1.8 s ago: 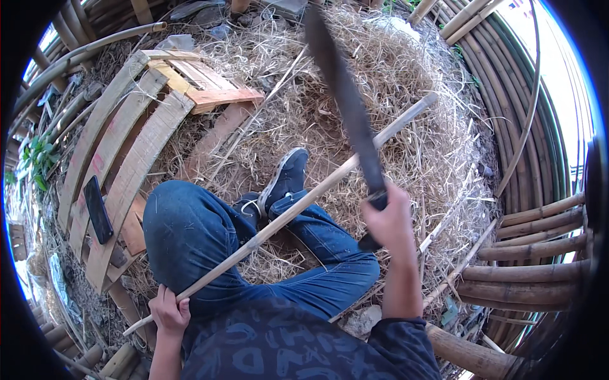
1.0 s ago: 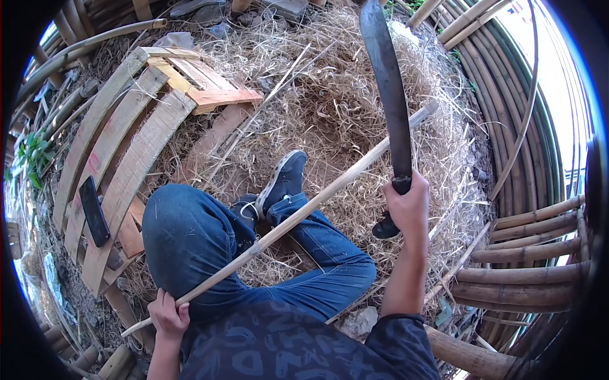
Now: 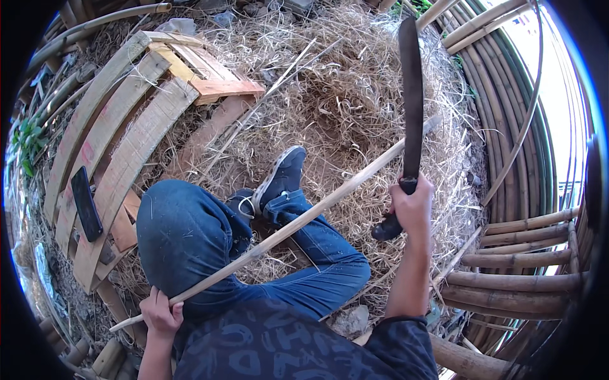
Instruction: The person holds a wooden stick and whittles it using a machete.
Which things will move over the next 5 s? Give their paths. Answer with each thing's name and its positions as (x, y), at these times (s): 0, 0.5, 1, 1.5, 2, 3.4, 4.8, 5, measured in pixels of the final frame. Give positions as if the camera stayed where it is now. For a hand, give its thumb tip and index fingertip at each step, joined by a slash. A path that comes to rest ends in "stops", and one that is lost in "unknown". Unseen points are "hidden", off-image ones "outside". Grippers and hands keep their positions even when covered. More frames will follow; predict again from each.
machete with black handle: (414, 128) (417, 127) (414, 132) (373, 140) (373, 138) (315, 166) (286, 164) (277, 162)
long pale wooden stick: (280, 236) (281, 236) (279, 232) (273, 230) (274, 230) (258, 233) (306, 163) (315, 170)
left hand: (182, 302)/(167, 287) (181, 302)/(166, 286) (181, 301)/(166, 287) (181, 302)/(166, 286) (183, 301)/(168, 288) (185, 299)/(168, 306) (185, 265)/(179, 269) (191, 272)/(184, 269)
right hand: (395, 186)/(399, 185) (395, 185)/(399, 185) (395, 188)/(400, 183) (381, 200)/(384, 196) (368, 205)/(373, 198) (318, 236)/(324, 223) (321, 213)/(338, 203) (316, 209)/(331, 205)

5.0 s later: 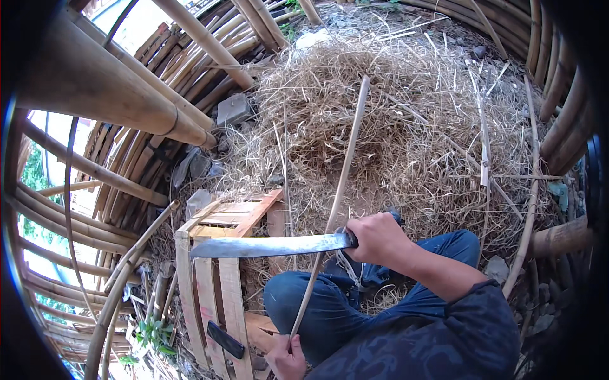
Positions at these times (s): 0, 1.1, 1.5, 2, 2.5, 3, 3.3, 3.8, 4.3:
machete with black handle: (297, 245) (301, 232) (302, 205) (296, 205) (300, 192) (304, 188) (311, 185) (305, 196) (301, 193)
long pale wooden stick: (331, 222) (323, 244) (325, 236) (321, 234) (319, 236) (321, 232) (323, 230) (322, 226) (313, 221)
left hand: (295, 336)/(294, 338) (304, 343)/(303, 347) (304, 345)/(303, 350) (302, 346)/(301, 352) (300, 346)/(300, 354) stops
right hand: (347, 247)/(356, 235) (351, 222)/(357, 217) (355, 203)/(363, 196) (348, 196)/(355, 188) (351, 186)/(357, 180) (354, 187)/(360, 181) (361, 183)/(366, 179) (358, 186)/(366, 180) (355, 176)/(361, 171)

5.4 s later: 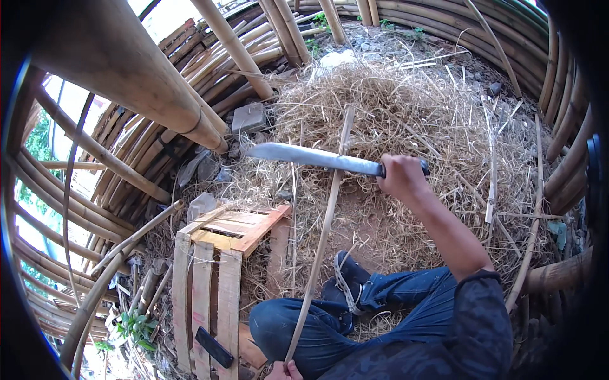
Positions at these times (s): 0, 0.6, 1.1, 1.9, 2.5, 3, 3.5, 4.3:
machete with black handle: (338, 161) (349, 149) (342, 150) (314, 185) (341, 156) (343, 155) (400, 161) (417, 238)
long pale wooden stick: (324, 239) (332, 239) (331, 238) (321, 237) (336, 244) (334, 240) (346, 256) (337, 318)
left hand: (290, 359)/(289, 369) (289, 359)/(286, 368) (290, 360)/(288, 370) (290, 360)/(288, 369) (291, 359)/(288, 368) (290, 360)/(287, 369) (290, 360)/(285, 370) (287, 373)/(281, 379)
right hand: (378, 175)/(384, 173) (388, 173)/(395, 171) (381, 176)/(390, 173) (364, 189)/(372, 185) (380, 171)/(386, 169) (386, 171)/(392, 169) (414, 204)/(418, 208) (410, 263)/(414, 267)

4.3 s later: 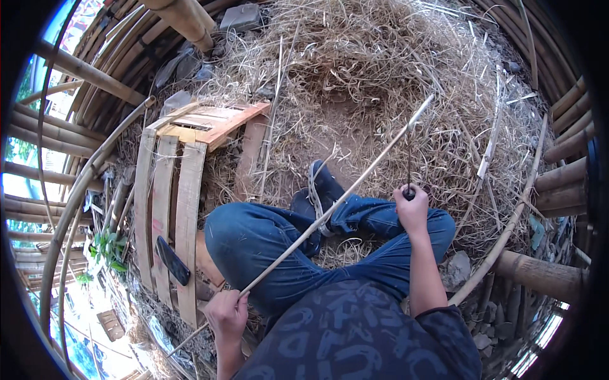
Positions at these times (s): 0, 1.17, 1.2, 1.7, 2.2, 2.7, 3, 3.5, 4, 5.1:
machete with black handle: (409, 163) (274, 218) (275, 217) (301, 166) (363, 96) (369, 88) (299, 156) (282, 183) (319, 114) (386, 76)
long pale wooden stick: (306, 234) (317, 235) (319, 233) (312, 231) (314, 225) (314, 223) (316, 220) (321, 218) (309, 215) (308, 212)
right hand: (396, 189)/(399, 195) (331, 231)/(338, 219) (333, 230)/(339, 219) (356, 198)/(362, 194) (394, 142)/(400, 143) (390, 136)/(395, 139) (350, 189)/(357, 183) (347, 196)/(352, 188) (368, 144)/(375, 143) (399, 122)/(401, 125)

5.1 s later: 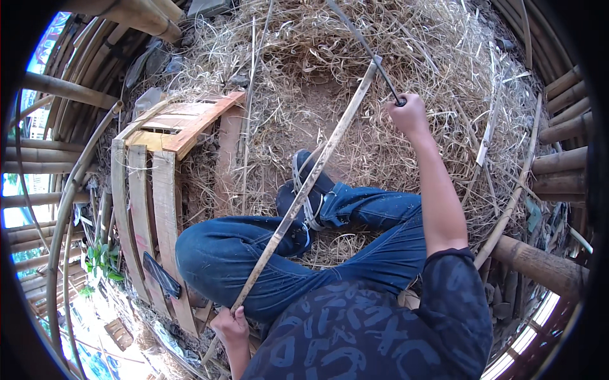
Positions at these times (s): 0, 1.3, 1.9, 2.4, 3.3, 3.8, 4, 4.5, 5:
machete with black handle: (371, 54) (269, 179) (255, 210) (252, 202) (304, 98) (338, 71) (338, 66) (409, 60) (380, 159)
long pale wooden stick: (293, 211) (290, 223) (296, 218) (295, 224) (294, 236) (301, 239) (300, 237) (303, 193) (283, 201)
left hand: (240, 307)/(234, 314) (249, 313)/(249, 323) (255, 314)/(250, 322) (255, 312)/(251, 322) (257, 311)/(251, 324) (260, 311)/(252, 323) (258, 311)/(250, 322) (254, 310)/(252, 317) (252, 309)/(250, 319)
right hand: (388, 106)/(390, 109) (327, 208)/(333, 197) (313, 220)/(323, 210) (316, 207)/(325, 196) (357, 126)/(365, 123) (386, 95)/(391, 91) (379, 101)/(385, 98) (425, 98)/(434, 98) (379, 184)/(384, 191)

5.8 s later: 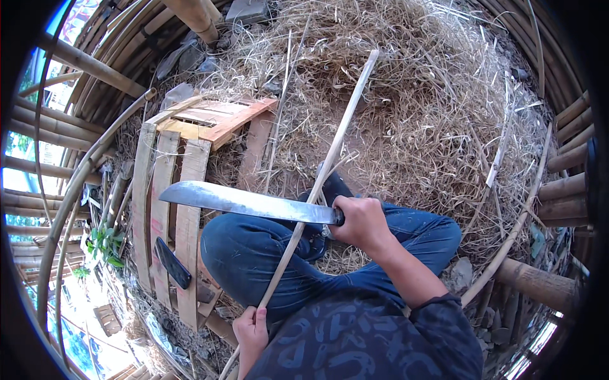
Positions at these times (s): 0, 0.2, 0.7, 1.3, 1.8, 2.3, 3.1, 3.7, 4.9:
machete with black handle: (271, 207) (265, 217) (264, 199) (278, 175) (299, 125) (308, 120) (316, 143) (354, 90) (379, 67)
long pale wooden stick: (306, 211) (313, 217) (307, 221) (314, 223) (315, 219) (318, 215) (323, 213) (322, 217) (318, 225)
right hand: (333, 219)/(340, 210) (326, 223)/(337, 214) (330, 206)/(335, 196) (338, 183)/(348, 178) (358, 155)/(364, 152) (367, 140)/(374, 135) (378, 143)/(384, 140) (403, 116)/(408, 116) (408, 113)/(412, 111)

